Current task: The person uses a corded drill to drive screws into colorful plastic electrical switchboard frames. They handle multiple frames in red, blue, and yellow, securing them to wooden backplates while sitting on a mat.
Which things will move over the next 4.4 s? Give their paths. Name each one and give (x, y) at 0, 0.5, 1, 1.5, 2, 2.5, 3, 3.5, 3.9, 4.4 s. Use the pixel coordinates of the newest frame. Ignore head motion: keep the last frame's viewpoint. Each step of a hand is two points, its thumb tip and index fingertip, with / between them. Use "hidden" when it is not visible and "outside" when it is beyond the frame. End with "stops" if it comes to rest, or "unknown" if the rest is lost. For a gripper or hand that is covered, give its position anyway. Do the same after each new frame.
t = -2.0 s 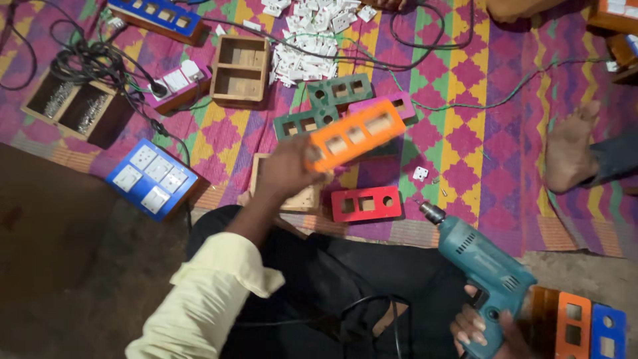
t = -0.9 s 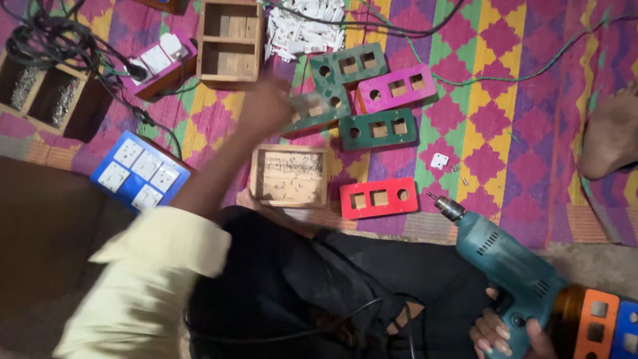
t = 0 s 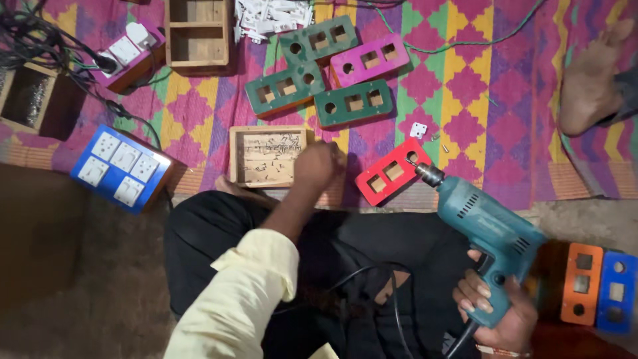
teal corded drill: (488, 227) (486, 228) (487, 222) (493, 223) (501, 222) (503, 225) (442, 207) (429, 198) stops
left hand: (346, 160)/(339, 153) (342, 160)/(340, 152) (335, 136)/(333, 137) (349, 165)/(347, 159) (304, 140)/(303, 133) (264, 145)/(262, 139) (275, 139)/(274, 139) (381, 202)/(356, 171) stops
right hand: (517, 277)/(471, 253) (515, 281)/(470, 256) (516, 279)/(471, 252) (521, 278)/(476, 253) (520, 278)/(481, 252) (494, 257)/(488, 242) (439, 248)/(434, 232) (430, 238)/(426, 223) stops

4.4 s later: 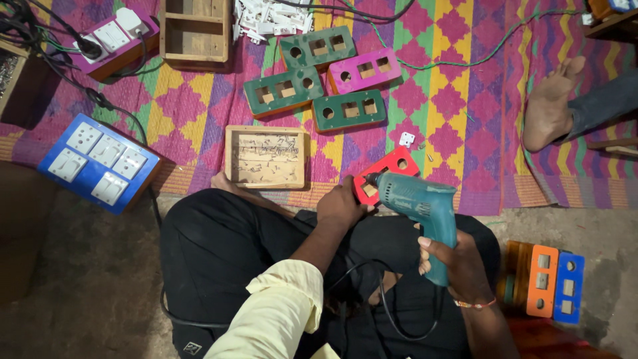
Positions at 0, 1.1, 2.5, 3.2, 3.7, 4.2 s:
teal corded drill: (420, 203) (410, 171) (488, 217) stops
red-topped wooden switchboard box: (384, 175) (372, 189) (388, 176) (364, 175) (360, 170) (356, 166)
left hand: (369, 209)/(348, 181) (370, 205)/(350, 183) (370, 201)/(361, 169) (342, 188)/(346, 160) (331, 152)/(334, 135) (327, 162)/(326, 159)
right hand: (422, 241)/(415, 227) (411, 198)/(423, 207) (514, 263)/(474, 242) (510, 267)/(470, 243) stops

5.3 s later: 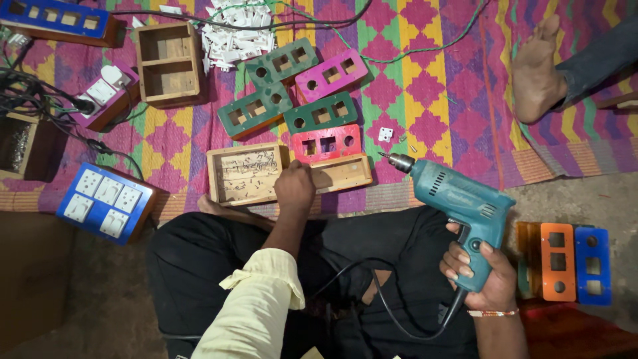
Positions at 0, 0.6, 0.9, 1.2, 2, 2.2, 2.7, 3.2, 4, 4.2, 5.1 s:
teal corded drill: (462, 197) (461, 196) (462, 197) (463, 197) (462, 198) (462, 198) (462, 197) (462, 199) (456, 195) (455, 193) (437, 195)
red-topped wooden switchboard box: (331, 160) (331, 160) (331, 160) (331, 160) (331, 160) (331, 160) (331, 160) (336, 169) (337, 174) (335, 174) (306, 128)
left hand: (309, 168)/(308, 172) (308, 166)/(306, 170) (297, 165)/(298, 165) (307, 175)/(306, 177) (294, 164)/(293, 169) (259, 157)/(256, 161) (266, 137)/(263, 135) (313, 155)/(310, 151) (338, 186)/(330, 154) (334, 190)/(330, 157) (311, 142)/(285, 115)
right hand: (488, 247)/(451, 227) (488, 245)/(451, 226) (488, 245)/(451, 226) (488, 246)/(451, 226) (490, 247)/(452, 227) (489, 246)/(452, 227) (488, 247)/(451, 227) (487, 245)/(452, 226) (475, 235)/(442, 216) (472, 231)/(437, 210) (434, 207)/(411, 193)

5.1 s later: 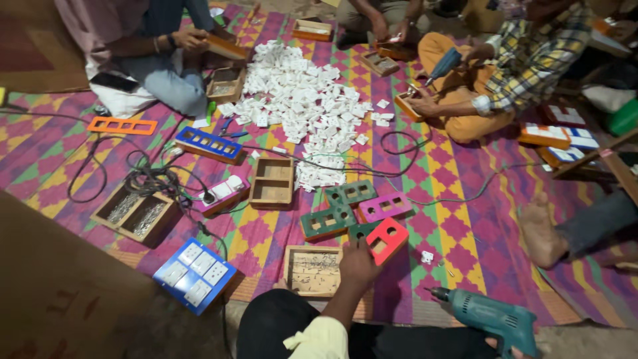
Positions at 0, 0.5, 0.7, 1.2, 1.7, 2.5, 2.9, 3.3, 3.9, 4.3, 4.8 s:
teal corded drill: (490, 315) (489, 312) (490, 314) (491, 318) (484, 316) (485, 322) (487, 324) (487, 326) (488, 339) (484, 331) (482, 328)
red-topped wooden switchboard box: (380, 244) (342, 191) (336, 180) stops
left hand: (384, 255)/(365, 232) (361, 213)/(347, 177) (393, 246)/(385, 236) (403, 240)/(399, 218) (399, 276)/(395, 267) (407, 317)/(407, 303) outside outside outside outside outside
right hand: (491, 324)/(465, 313) (490, 325)/(466, 314) (491, 330)/(467, 319) (498, 342)/(472, 328) (495, 340)/(469, 330) (487, 341)/(478, 340) (484, 341)/(484, 344) (484, 343)/(485, 347) outside (473, 353)/(470, 357) (467, 352)/outside

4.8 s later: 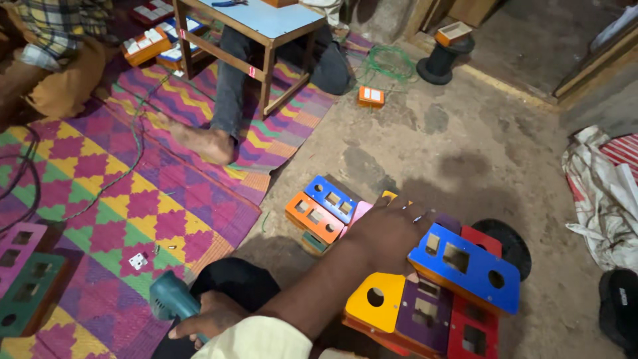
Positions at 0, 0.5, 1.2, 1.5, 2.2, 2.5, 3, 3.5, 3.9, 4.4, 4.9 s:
teal corded drill: (175, 299) (193, 288) (171, 295) (171, 289) (172, 294) (174, 292) (169, 297) (136, 307) (134, 303) (136, 302) (129, 304)
blue-topped wooden switchboard box: (457, 262) (46, 277) (85, 348) (92, 353) (89, 357) (88, 357) outside outside outside outside outside
left hand: (411, 272)/(436, 210) (108, 310)/(37, 294) outside/(83, 342) outside/(95, 343) outside/(95, 346) outside/(95, 346) outside/(92, 347) (92, 358)/(88, 349) outside/(87, 353) stops
right hand: (175, 337)/(194, 332) (199, 309)/(198, 309) (187, 312)/(194, 305) (186, 308)/(193, 302) (188, 313)/(198, 305) (190, 312)/(201, 304) (185, 318)/(196, 310) (155, 322)/(173, 312) (153, 313)/(170, 306) (157, 314)/(173, 307) (148, 320)/(165, 310)

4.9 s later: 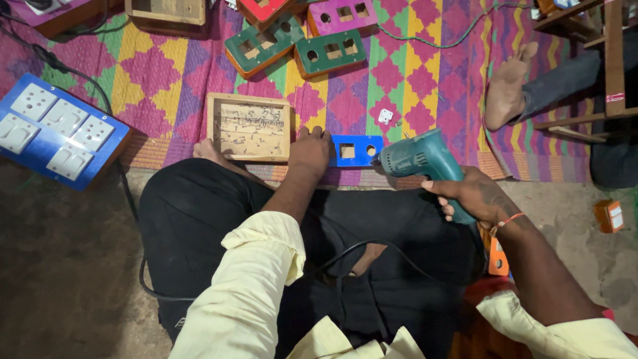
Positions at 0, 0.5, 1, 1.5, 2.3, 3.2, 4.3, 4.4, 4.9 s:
teal corded drill: (423, 159) (420, 155) (423, 157) (421, 156) (423, 158) (439, 135) (427, 136) stops
right hand: (426, 185)/(430, 190) (424, 188)/(438, 195) (429, 192)/(441, 198) (428, 193)/(441, 199) (429, 192)/(438, 195) (441, 163)/(442, 165) (429, 161)/(430, 161) stops

